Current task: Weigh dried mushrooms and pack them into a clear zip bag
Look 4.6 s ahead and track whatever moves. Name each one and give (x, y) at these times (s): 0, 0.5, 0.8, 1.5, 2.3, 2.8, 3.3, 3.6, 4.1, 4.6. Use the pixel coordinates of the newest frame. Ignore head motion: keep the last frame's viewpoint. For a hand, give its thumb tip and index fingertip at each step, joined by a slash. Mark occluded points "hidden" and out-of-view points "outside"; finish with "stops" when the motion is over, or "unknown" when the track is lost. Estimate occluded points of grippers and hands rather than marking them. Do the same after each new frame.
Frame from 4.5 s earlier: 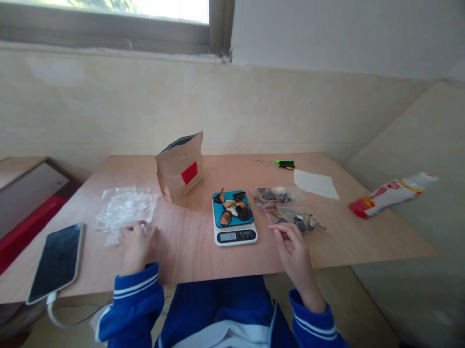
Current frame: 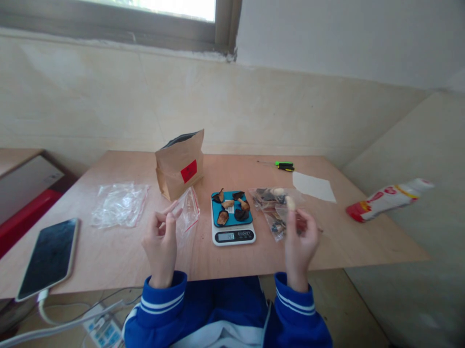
clear zip bag with red seal: (184, 213) (183, 214) (183, 214) (183, 215) (186, 217) (186, 217) (180, 214) (172, 214) (169, 215) (180, 216)
pale dried mushroom piece: (291, 204) (230, 210) stops
left hand: (173, 214)/(171, 228) (170, 217)/(167, 230) (171, 216)/(169, 230) (171, 217)/(168, 230) (174, 217)/(171, 231) (176, 217)/(172, 231) (165, 217)/(162, 232) (155, 219)/(152, 235) (152, 221)/(150, 237) (165, 221)/(163, 236)
right hand: (291, 213)/(292, 209) (244, 211)/(243, 204) (246, 217)/(245, 209) (241, 216)/(241, 203) (238, 213)/(239, 204) (238, 216)/(251, 195) (326, 243)/(314, 239) (351, 263)/(341, 262) (331, 247)/(320, 244) (239, 215)/(236, 203)

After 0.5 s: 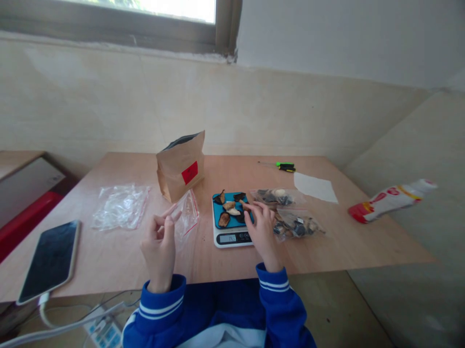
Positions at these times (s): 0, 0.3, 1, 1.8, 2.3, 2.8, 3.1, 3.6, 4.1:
clear zip bag with red seal: (184, 216) (184, 216) (184, 217) (187, 219) (187, 219) (181, 216) (173, 216) (170, 217) (181, 218)
left hand: (171, 219)/(168, 232) (172, 218)/(169, 232) (172, 219)/(169, 232) (175, 219)/(172, 233) (177, 219)/(173, 233) (166, 219)/(162, 234) (156, 221)/(153, 238) (153, 223)/(151, 239) (166, 223)/(164, 239)
right hand: (245, 212)/(244, 206) (248, 219)/(246, 210) (242, 217)/(242, 204) (239, 215)/(240, 205) (239, 217)/(252, 196) (328, 245)/(316, 240) (354, 265)/(344, 264) (334, 249)/(323, 246) (240, 217)/(237, 204)

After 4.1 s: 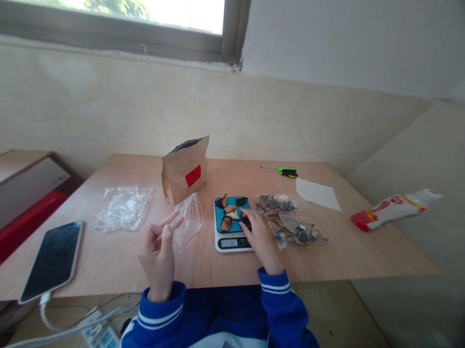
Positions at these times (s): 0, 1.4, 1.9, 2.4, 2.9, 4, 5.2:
clear zip bag with red seal: (185, 221) (190, 225) (186, 221) (190, 223) (199, 224) (172, 222) (210, 223)
pale dried mushroom piece: (233, 216) hidden hidden (234, 216) (197, 222) (178, 228) hidden
large dark dried mushroom piece: (246, 220) (188, 235) (184, 233) (188, 236) (199, 236) (169, 234) (202, 235)
round brown dried mushroom piece: (226, 224) hidden (230, 222) (237, 223) (212, 224) (191, 314) (229, 217)
left hand: (170, 225)/(167, 241) (171, 227)/(169, 239) (170, 227)/(164, 244) (173, 224)/(168, 241) (185, 225)/(182, 239) (151, 226)/(151, 238) (194, 214)/(189, 228)
right hand: (242, 221)/(239, 209) (208, 238)/(202, 227) (226, 222)/(228, 203) (234, 217)/(228, 214) (200, 222)/(197, 205) (201, 289)/(193, 279) (232, 229)/(231, 213)

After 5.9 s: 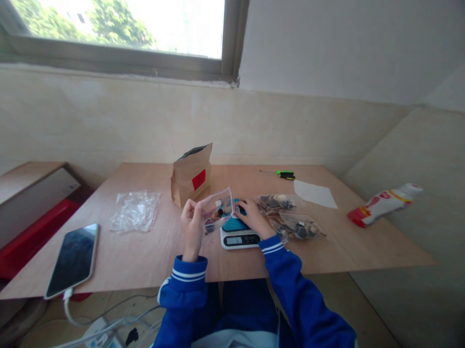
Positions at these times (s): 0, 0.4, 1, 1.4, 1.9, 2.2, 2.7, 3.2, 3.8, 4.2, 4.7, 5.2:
clear zip bag with red seal: (216, 211) (214, 211) (215, 210) (214, 208) (219, 211) (229, 218) (235, 221) (229, 232) (236, 221) (235, 216) (238, 233) (240, 232)
pale dried mushroom piece: hidden hidden hidden hidden hidden hidden (231, 228) (225, 237) (231, 223) (229, 217) (233, 236) (235, 235)
small dark dried mushroom piece: (240, 206) (250, 197) (224, 204) hidden hidden hidden hidden hidden hidden hidden hidden hidden
dried mushroom piece with stem: hidden hidden hidden (234, 199) (226, 209) hidden hidden hidden hidden hidden hidden hidden
tan dried mushroom piece: hidden (241, 195) (223, 199) (217, 201) hidden hidden hidden hidden hidden hidden hidden hidden
left hand: (205, 201)/(198, 213) (202, 200)/(197, 211) (204, 199)/(199, 210) (200, 197)/(195, 208) (206, 196)/(200, 207) (218, 196)/(215, 206) (219, 212)/(221, 208) (206, 211)/(213, 216) (218, 196)/(218, 209) (215, 200)/(216, 204) (215, 215)/(214, 217) (215, 215)/(215, 219)
right hand: (234, 211)/(233, 206) (244, 196)/(244, 193) (229, 199)/(228, 178) (227, 201)/(226, 200) (239, 193)/(234, 181) (245, 205)/(242, 205) (257, 201)/(258, 211) (255, 217)/(249, 219) (259, 206)/(252, 212) (256, 202)/(251, 207) (264, 219)/(256, 220) (268, 218)/(256, 220)

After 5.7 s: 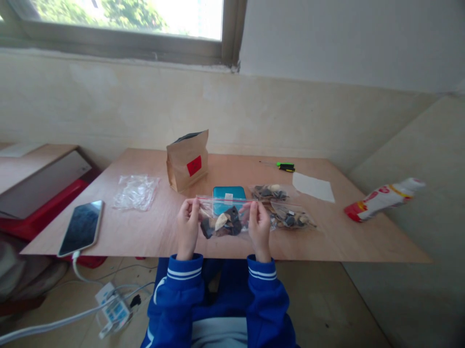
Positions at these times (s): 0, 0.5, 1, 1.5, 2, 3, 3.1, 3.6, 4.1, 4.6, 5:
clear zip bag with red seal: (225, 218) (226, 216) (228, 216) (229, 216) (232, 215) (221, 210) (221, 211) (223, 214) (225, 218) stops
pale dried mushroom piece: (221, 221) (225, 219) (226, 218) (228, 219) (231, 216) hidden hidden hidden (230, 221) (223, 220) (225, 220)
left hand: (199, 200)/(201, 207) (199, 199)/(206, 205) (207, 201)/(205, 202) (212, 201)/(212, 202) (221, 206)/(222, 205) (212, 198)/(211, 199) (211, 198)/(211, 198) (222, 203)/(221, 202) (219, 208)/(218, 206) (218, 206)/(217, 205) (222, 209)/(219, 207)
right hand: (253, 202)/(244, 207) (248, 204)/(247, 205) (251, 205)/(249, 206) (249, 208)/(247, 209) (248, 206)/(248, 194) (217, 198)/(215, 191) (218, 196)/(215, 198) (231, 197)/(227, 203) (235, 204)/(233, 212) (229, 209)/(230, 206) (234, 206)/(232, 214)

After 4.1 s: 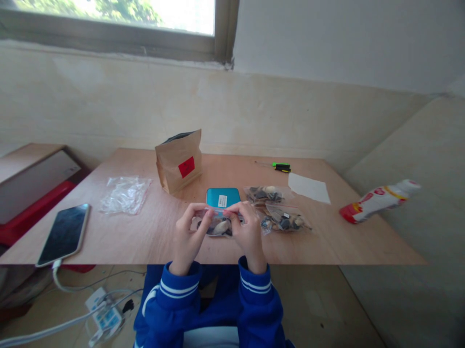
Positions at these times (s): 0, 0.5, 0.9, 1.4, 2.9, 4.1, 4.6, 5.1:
clear zip bag with red seal: (217, 223) (215, 222) (216, 223) (218, 223) (213, 226) (206, 229) (207, 226) (235, 206)
pale dried mushroom piece: (222, 227) (215, 226) (217, 226) (218, 226) (212, 231) (203, 234) (205, 232) (231, 213)
left hand: (211, 213)/(210, 211) (209, 211)/(209, 210) (213, 214)/(211, 211) (215, 214)/(213, 212) (200, 213)/(203, 222) (177, 209)/(186, 226) (172, 206)/(186, 219) (193, 203)/(213, 207)
right hand: (228, 208)/(226, 216) (221, 214)/(222, 211) (226, 211)/(225, 219) (225, 212)/(225, 217) (228, 216)/(225, 225) (226, 221)/(221, 220) (239, 221)/(225, 210) (258, 212)/(265, 205)

